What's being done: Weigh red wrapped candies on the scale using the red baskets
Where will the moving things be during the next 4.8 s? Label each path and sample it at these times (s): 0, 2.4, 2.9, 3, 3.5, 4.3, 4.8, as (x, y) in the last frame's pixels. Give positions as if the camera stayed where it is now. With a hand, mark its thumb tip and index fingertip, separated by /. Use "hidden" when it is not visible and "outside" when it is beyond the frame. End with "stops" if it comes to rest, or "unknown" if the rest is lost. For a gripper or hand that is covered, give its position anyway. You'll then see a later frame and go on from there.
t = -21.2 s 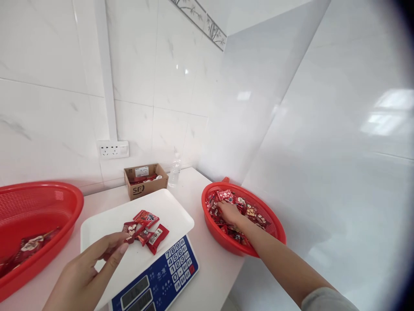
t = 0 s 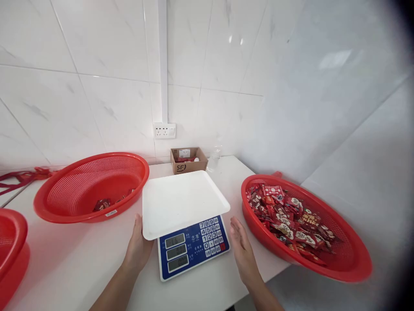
red candy with white logo: hidden hidden hidden (288, 191) (199, 187) (203, 199) (202, 209)
dark maroon wrapped candy: hidden hidden hidden hidden (206, 208) (192, 213) (190, 215)
small orange-red wrapped candy: hidden hidden hidden hidden (197, 198) (211, 206) (213, 212)
right hand: (233, 228)/(232, 219) (284, 217)/(285, 214) (290, 193)/(286, 196) (283, 191)/(278, 192) (201, 185)/(196, 184) (205, 211)/(197, 196) (211, 217)/(199, 202)

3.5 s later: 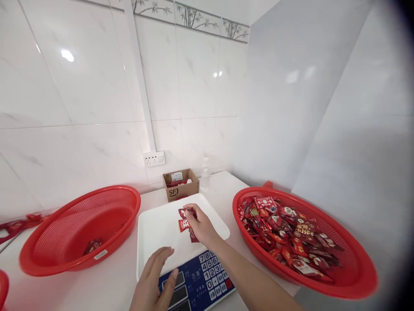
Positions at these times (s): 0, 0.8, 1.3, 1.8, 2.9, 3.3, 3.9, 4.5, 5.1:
red candy with white logo: (185, 213) (192, 225) (192, 236) (192, 242) (192, 242) (192, 242) (192, 242) (191, 242) (200, 236)
dark maroon wrapped candy: (194, 235) (183, 243) (178, 246) (175, 245) (175, 245) (175, 245) (175, 245) (176, 243) (172, 240)
small orange-red wrapped candy: (184, 225) (200, 231) (203, 238) (201, 226) (189, 222) stops
left hand: (173, 266)/(172, 252) (181, 260)/(181, 235) (186, 255)/(186, 232) (187, 255)/(191, 240) (179, 225)/(182, 222) (178, 225)/(184, 222) (180, 223)/(186, 219) (179, 234)/(182, 234) (176, 237)/(179, 236)
right hand: (187, 211)/(183, 210) (195, 238)/(187, 222) (203, 243)/(189, 229) (198, 231)/(192, 221) (195, 225)/(185, 222) (195, 225)/(186, 225) (192, 225)/(185, 228) (190, 234)/(186, 231) (195, 241)/(194, 235)

